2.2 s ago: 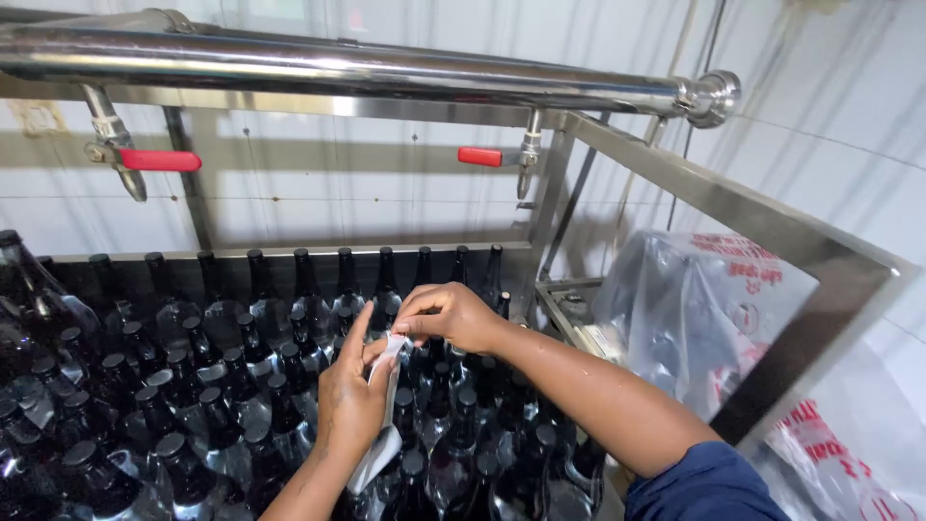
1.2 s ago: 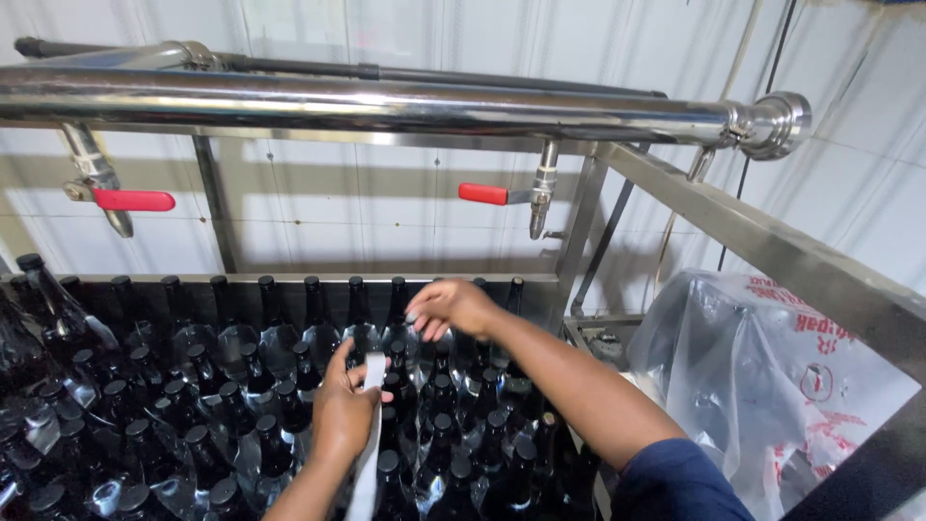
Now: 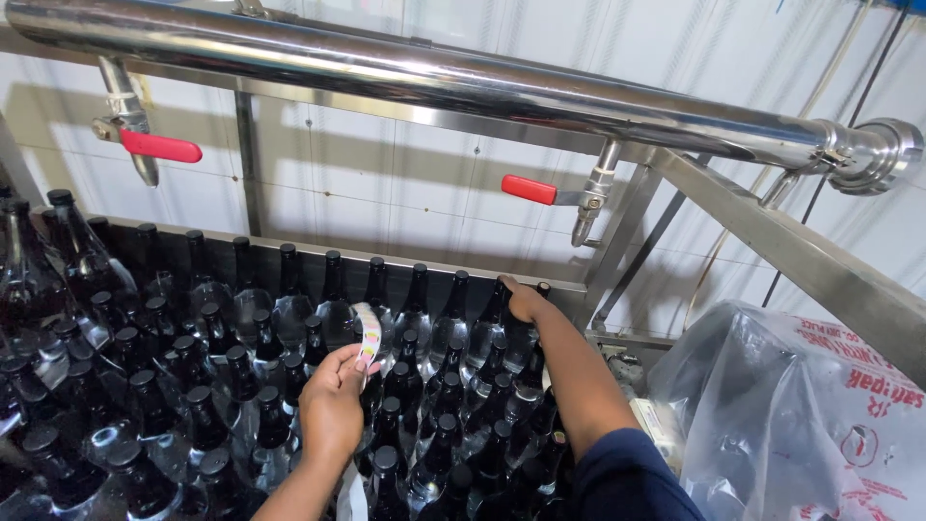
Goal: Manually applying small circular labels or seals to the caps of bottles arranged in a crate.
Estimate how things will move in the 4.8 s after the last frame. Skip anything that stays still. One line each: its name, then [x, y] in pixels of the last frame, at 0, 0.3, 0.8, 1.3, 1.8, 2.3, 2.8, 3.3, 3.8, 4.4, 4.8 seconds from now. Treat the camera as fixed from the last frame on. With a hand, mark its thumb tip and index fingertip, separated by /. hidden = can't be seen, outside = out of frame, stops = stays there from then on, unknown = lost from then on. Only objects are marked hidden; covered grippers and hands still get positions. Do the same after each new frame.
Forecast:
white sticker backing strip: [366, 355] [360, 355] [363, 375] [353, 387] [353, 400] [352, 402] [359, 391] [363, 413] [359, 412] [356, 406] [352, 403]
small round sticker: hidden [361, 338] [369, 356] [443, 259] [464, 269] stops
left hand: [358, 361]/[366, 349] [358, 355]/[364, 347] [367, 355]/[364, 358] [352, 369]/[356, 345] [346, 374]/[353, 348] [343, 374]/[349, 343] [352, 360]/[356, 335] [359, 358]/[374, 343] [356, 369]/[360, 344] [352, 372]/[361, 343] [343, 365]/[350, 333]
right hand: [522, 304]/[499, 271] [439, 282]/[439, 272] [367, 352]/[357, 358] [441, 257]/[438, 260] [490, 286]/[458, 265] [483, 289]/[457, 267] [441, 277]/[460, 247] [358, 345]/[352, 345] [395, 253]/[392, 255] [438, 277]/[413, 254] [437, 282]/[413, 258]

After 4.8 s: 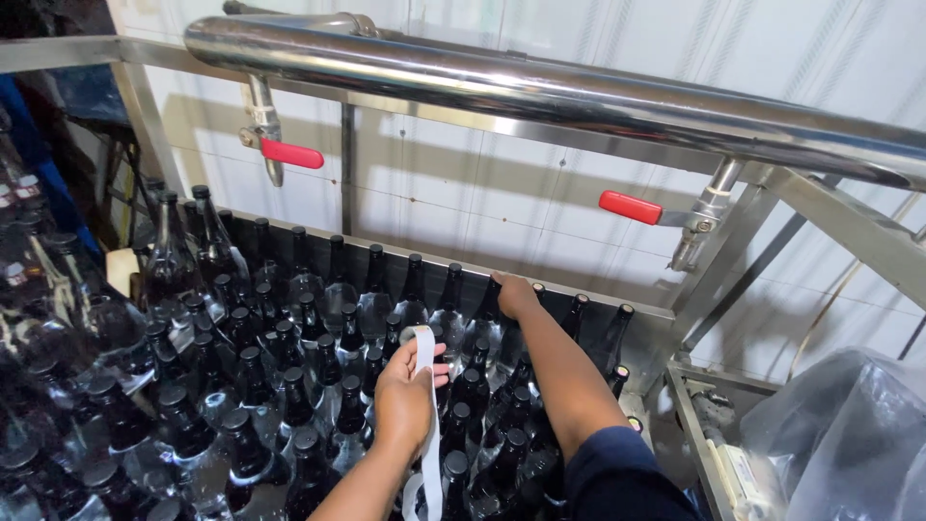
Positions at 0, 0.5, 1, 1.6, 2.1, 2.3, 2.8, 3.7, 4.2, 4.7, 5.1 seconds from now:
white sticker backing strip: [430, 405] [382, 406] [194, 393] [125, 382] [191, 361] [193, 369] [171, 365] [45, 389] [209, 349] [195, 368] [161, 352]
left hand: [424, 368]/[432, 338] [379, 339]/[394, 316] [209, 350]/[237, 332] [132, 357]/[172, 359] [195, 358]/[220, 359] [201, 362]/[226, 364] [174, 368]/[189, 368] [76, 363]/[105, 349] [192, 374]/[228, 360] [188, 386]/[217, 372] [150, 356]/[176, 354]
right hand: [513, 295]/[490, 270] [375, 316]/[365, 299] [199, 316]/[194, 317] [473, 285]/[455, 265] [481, 298]/[465, 265] [481, 301]/[460, 266] [477, 302]/[480, 305] [91, 324]/[88, 327] [431, 273]/[431, 250] [438, 305]/[424, 262] [444, 287]/[446, 294]

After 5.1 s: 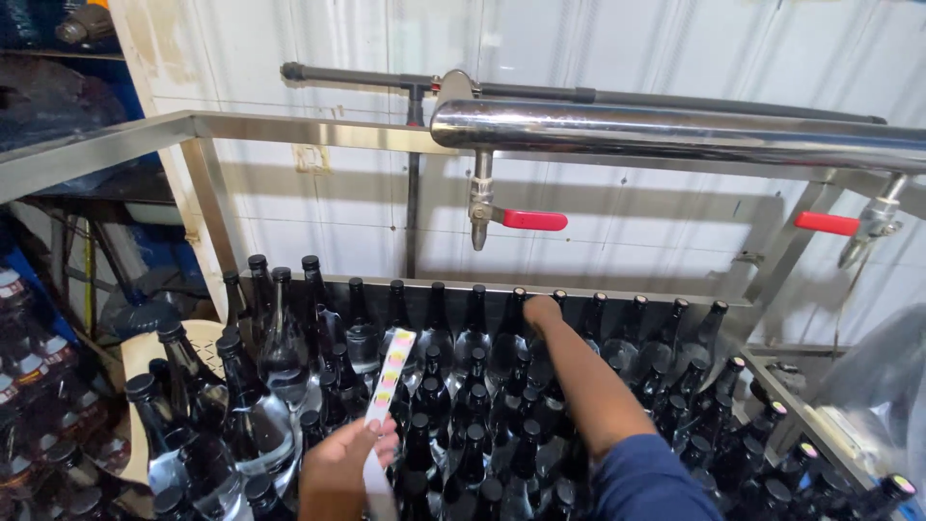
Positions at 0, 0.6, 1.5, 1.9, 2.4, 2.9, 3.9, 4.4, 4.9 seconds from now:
white sticker backing strip: [378, 420] [362, 459] [355, 416] [350, 420] [349, 424] [331, 435] [350, 448] [349, 448] [311, 434]
left hand: [377, 425]/[385, 419] [370, 395]/[372, 379] [352, 414]/[356, 399] [347, 432]/[350, 425] [349, 440]/[345, 419] [330, 427]/[321, 401] [356, 472]/[356, 446] [354, 484]/[353, 454] [313, 451]/[300, 420]
right hand: [533, 308]/[530, 315] [371, 385]/[366, 385] [406, 313]/[393, 322] [495, 290]/[476, 273] [477, 278]/[475, 284] [356, 360]/[351, 344] [428, 282]/[431, 274] [453, 320]/[449, 307] [443, 295]/[445, 293]

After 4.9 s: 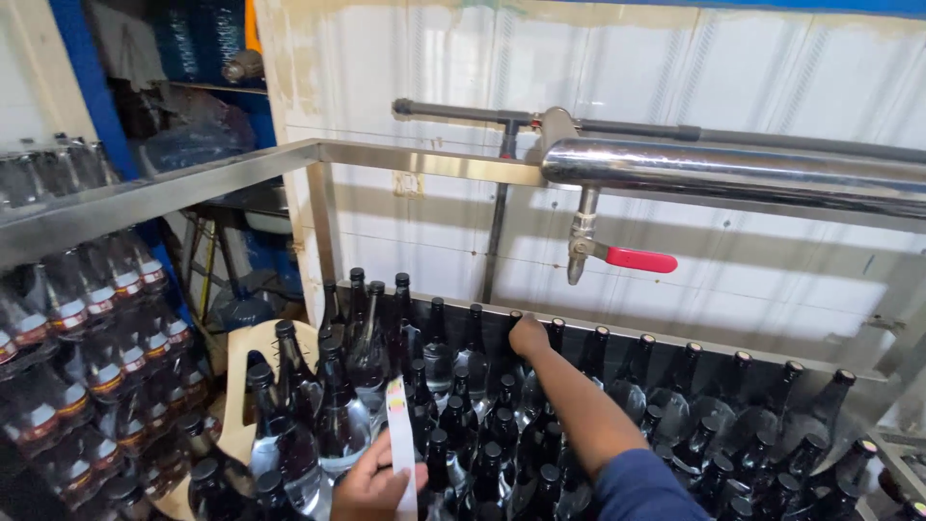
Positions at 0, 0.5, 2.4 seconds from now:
white sticker backing strip: [402, 449] [320, 444] [321, 469]
left hand: [405, 466]/[392, 433] [335, 457]/[344, 385] [320, 506]/[323, 453]
right hand: [522, 328]/[523, 326] [316, 407]/[310, 382] [488, 341]/[477, 308]

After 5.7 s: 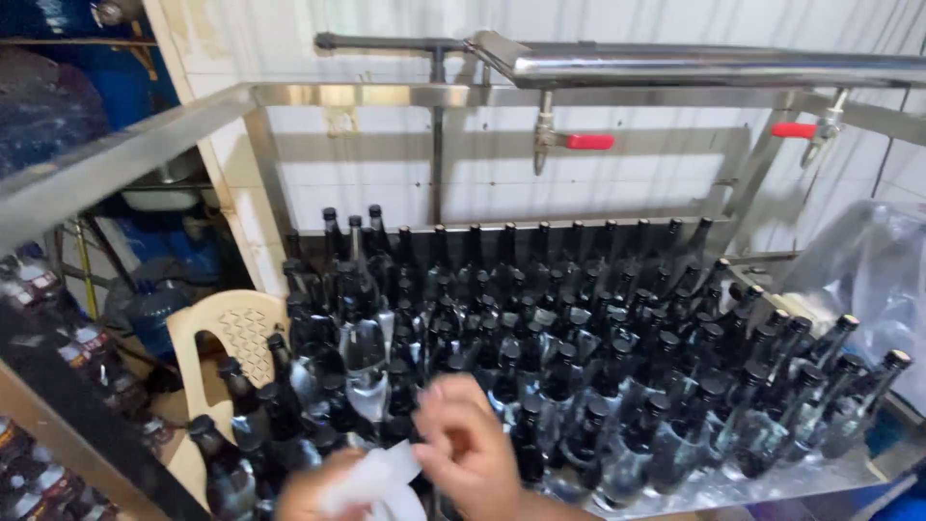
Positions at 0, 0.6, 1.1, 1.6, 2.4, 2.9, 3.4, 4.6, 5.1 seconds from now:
white sticker backing strip: [376, 480] [566, 409] hidden hidden hidden hidden hidden hidden hidden
left hand: [369, 502]/[384, 466] [603, 421]/[519, 355] [558, 434]/[555, 412] [413, 441]/[458, 428] outside outside outside unknown
right hand: [403, 476]/[415, 440] [537, 388]/[529, 372] [634, 480]/[575, 415] outside/[503, 513] outside outside outside outside outside

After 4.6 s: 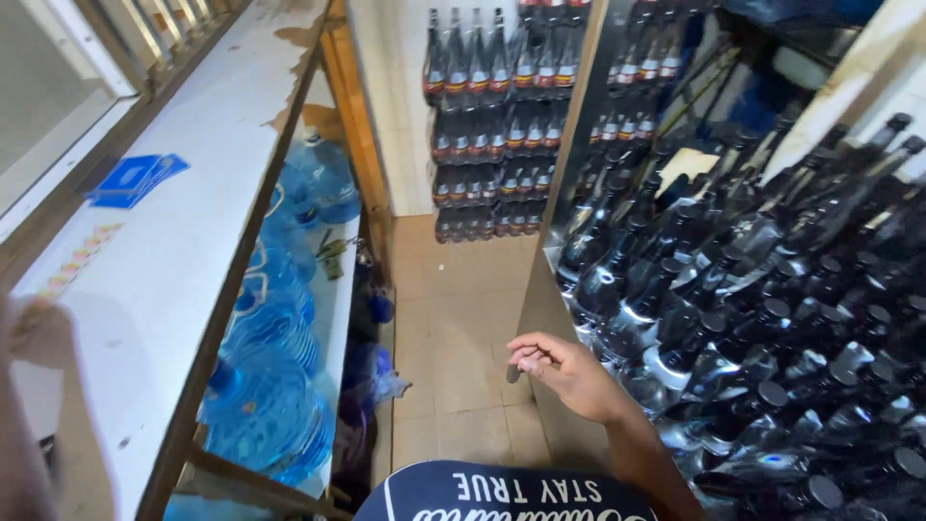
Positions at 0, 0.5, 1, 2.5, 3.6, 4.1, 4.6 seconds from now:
second white strip of round stickers: hidden hidden hidden [651, 242] [679, 242] [684, 233] [682, 235]
right hand: [524, 360]/[510, 350] [548, 366]/[535, 352] [573, 368]/[561, 351] [639, 234]/[649, 215] [816, 308]/[775, 253] [769, 209]/[776, 204] [732, 202]/[720, 197]

